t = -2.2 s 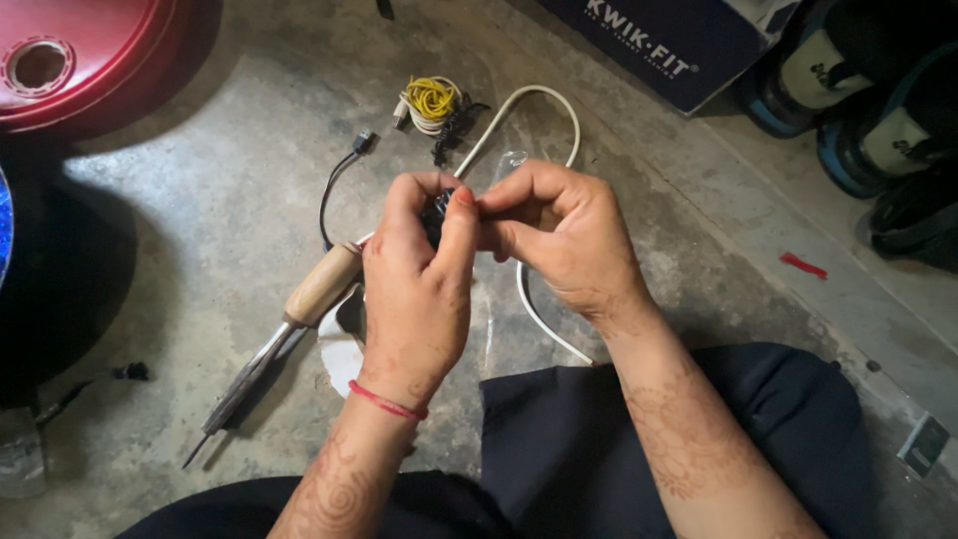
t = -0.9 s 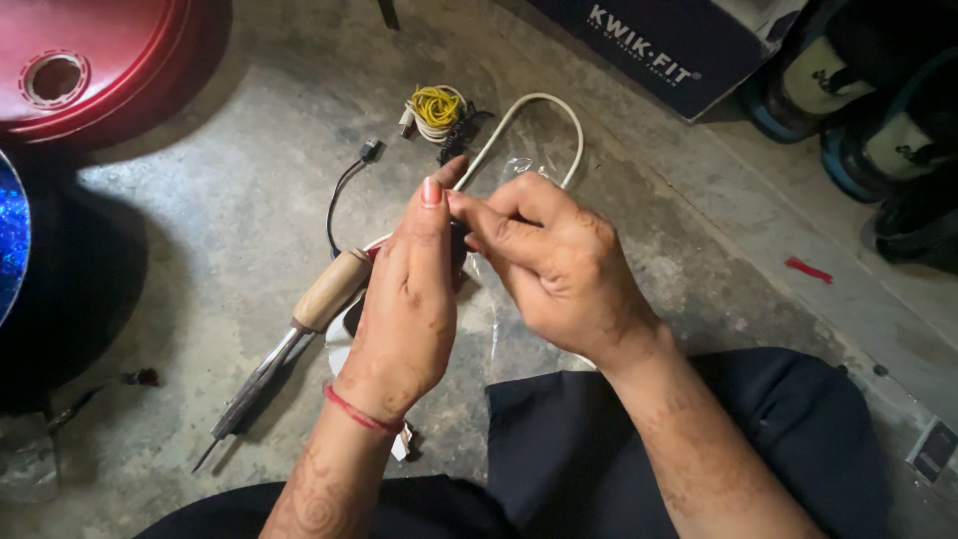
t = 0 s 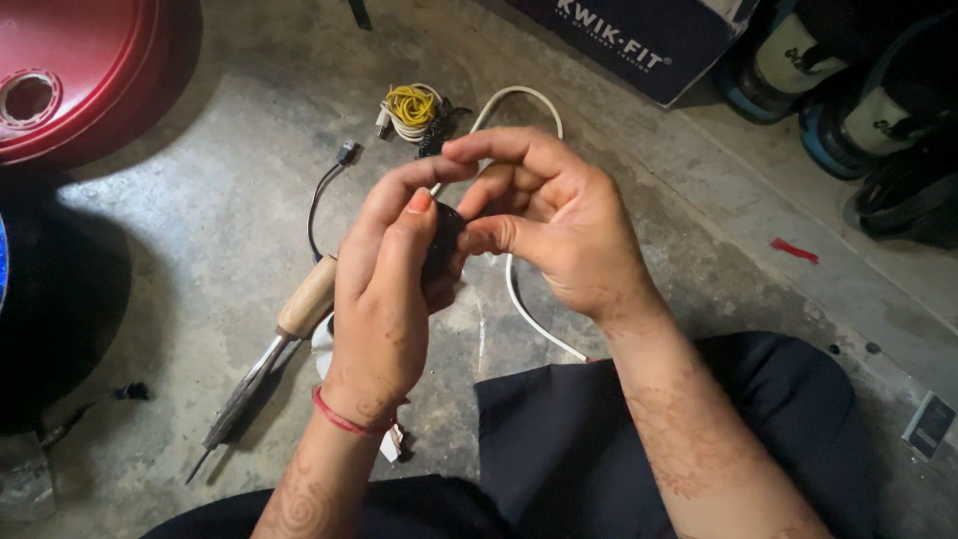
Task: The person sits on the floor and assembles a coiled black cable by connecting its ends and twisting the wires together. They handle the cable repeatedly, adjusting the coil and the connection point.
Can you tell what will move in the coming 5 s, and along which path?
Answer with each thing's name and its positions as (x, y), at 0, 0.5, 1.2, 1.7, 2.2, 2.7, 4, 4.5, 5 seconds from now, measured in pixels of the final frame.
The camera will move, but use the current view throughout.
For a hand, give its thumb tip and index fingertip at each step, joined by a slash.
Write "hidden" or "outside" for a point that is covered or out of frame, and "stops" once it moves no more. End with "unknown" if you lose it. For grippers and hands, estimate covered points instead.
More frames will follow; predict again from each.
coiled black cable: (445, 240) (441, 252) (439, 207) (404, 228) (415, 233) (418, 224) (432, 227) (440, 217) (441, 202)
left hand: (419, 200)/(462, 168) (421, 229)/(448, 154) (469, 211)/(428, 172) (422, 196)/(435, 226) (445, 217)/(440, 178) (444, 209)/(433, 190) (400, 173)/(441, 198) (401, 178)/(436, 181) (461, 196)/(431, 224)
right hand: (468, 223)/(457, 146) (460, 253)/(423, 215) (458, 211)/(446, 188) (453, 245)/(435, 228) (464, 259)/(432, 201) (464, 237)/(442, 210) (444, 256)/(421, 216) (449, 233)/(432, 205) (466, 210)/(445, 185)

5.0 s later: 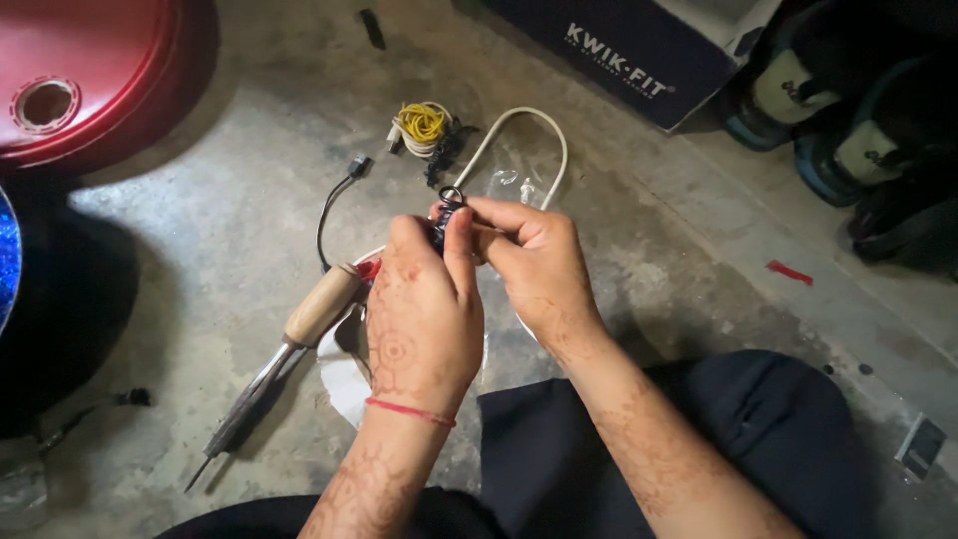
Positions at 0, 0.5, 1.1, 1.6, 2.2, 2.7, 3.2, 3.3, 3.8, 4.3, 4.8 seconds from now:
coiled black cable: (445, 220) (468, 237) (465, 245) (477, 232) (473, 227) (467, 219) (432, 220) (447, 218) (416, 203) (481, 226) (469, 221)
left hand: (465, 216)/(435, 241) (418, 206)/(475, 243) (422, 200)/(476, 220) (457, 220)/(485, 245) (485, 244)/(464, 211) (476, 229)/(458, 207) (440, 218)/(418, 195) (451, 234)/(446, 205) (444, 207)/(412, 182) (508, 238)/(485, 184) (487, 235)/(472, 203)
right hand: (468, 228)/(448, 204) (473, 252)/(458, 224) (490, 228)/(463, 205) (508, 216)/(478, 195) (515, 232)/(490, 185) (507, 211)/(509, 165) (543, 181)/(530, 158) (568, 162)/(548, 142) (570, 174)/(558, 163) (662, 140)/(654, 135) (566, 190)/(580, 126)

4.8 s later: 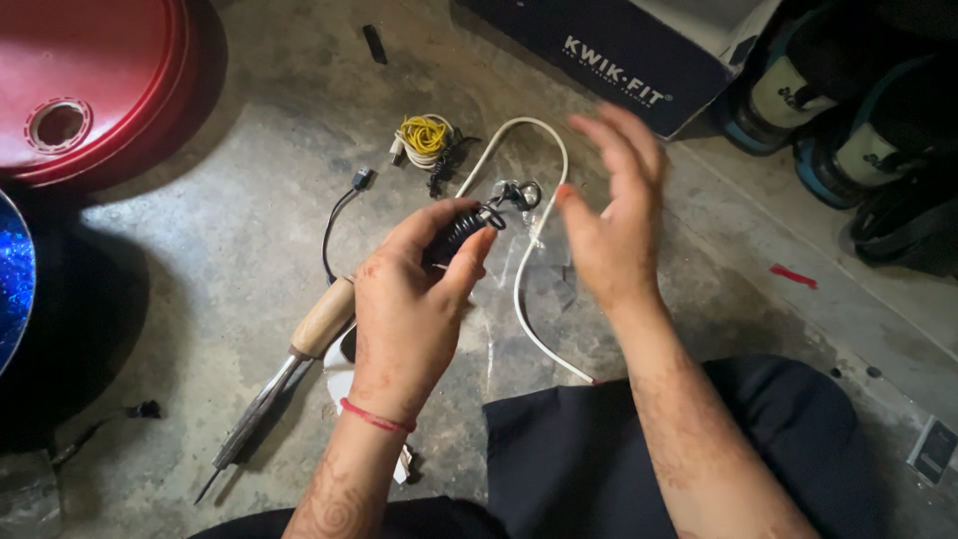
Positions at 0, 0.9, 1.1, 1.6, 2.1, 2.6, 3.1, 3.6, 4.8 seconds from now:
left hand: (486, 241)/(472, 210) (500, 243)/(485, 198) (502, 237)/(483, 189) (483, 228)/(486, 199) (497, 230)/(486, 192) (488, 232)/(482, 190) (480, 231)/(478, 176) (467, 226)/(453, 208) (500, 243)/(462, 171)
right hand: (564, 196)/(576, 133) (518, 218)/(515, 178) (520, 220)/(509, 187) (519, 236)/(510, 189) (509, 221)/(516, 201) (503, 226)/(511, 206) (504, 229)/(492, 203) (464, 262)/(491, 204) (477, 253)/(502, 196)

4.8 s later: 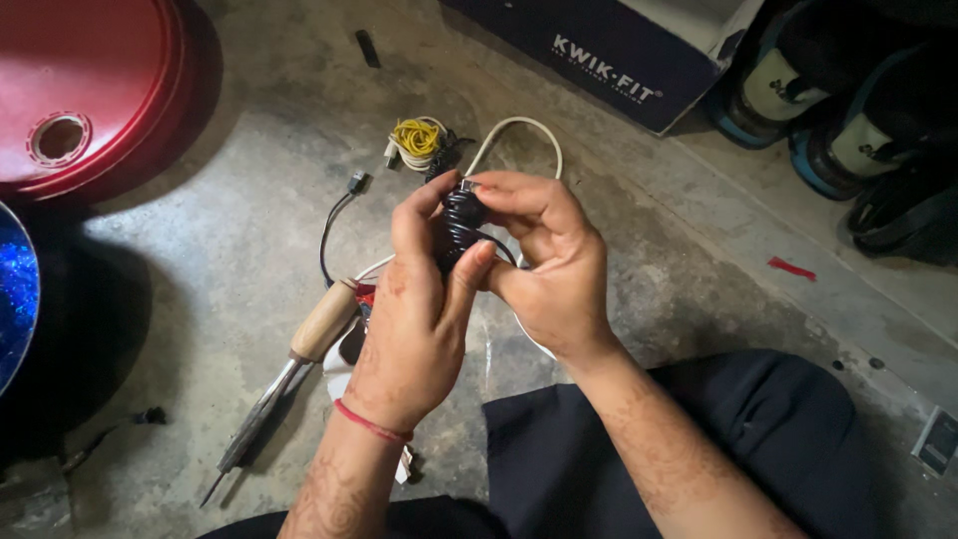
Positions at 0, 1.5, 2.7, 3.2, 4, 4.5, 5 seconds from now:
coiled black cable: (461, 222) (437, 225) (483, 249) (469, 240) (473, 227) (471, 243) (461, 241)
left hand: (488, 246)/(447, 174) (445, 239)/(429, 204) (492, 277)/(453, 276) (475, 264)/(439, 264) (479, 260)/(455, 234) (470, 274)/(453, 268) (471, 253)/(467, 240)
right hand: (466, 256)/(489, 198) (449, 294)/(463, 293) (526, 186)/(526, 180) (596, 161)/(589, 158) (634, 144)/(643, 147) (493, 277)/(475, 214) (517, 224)/(501, 218)

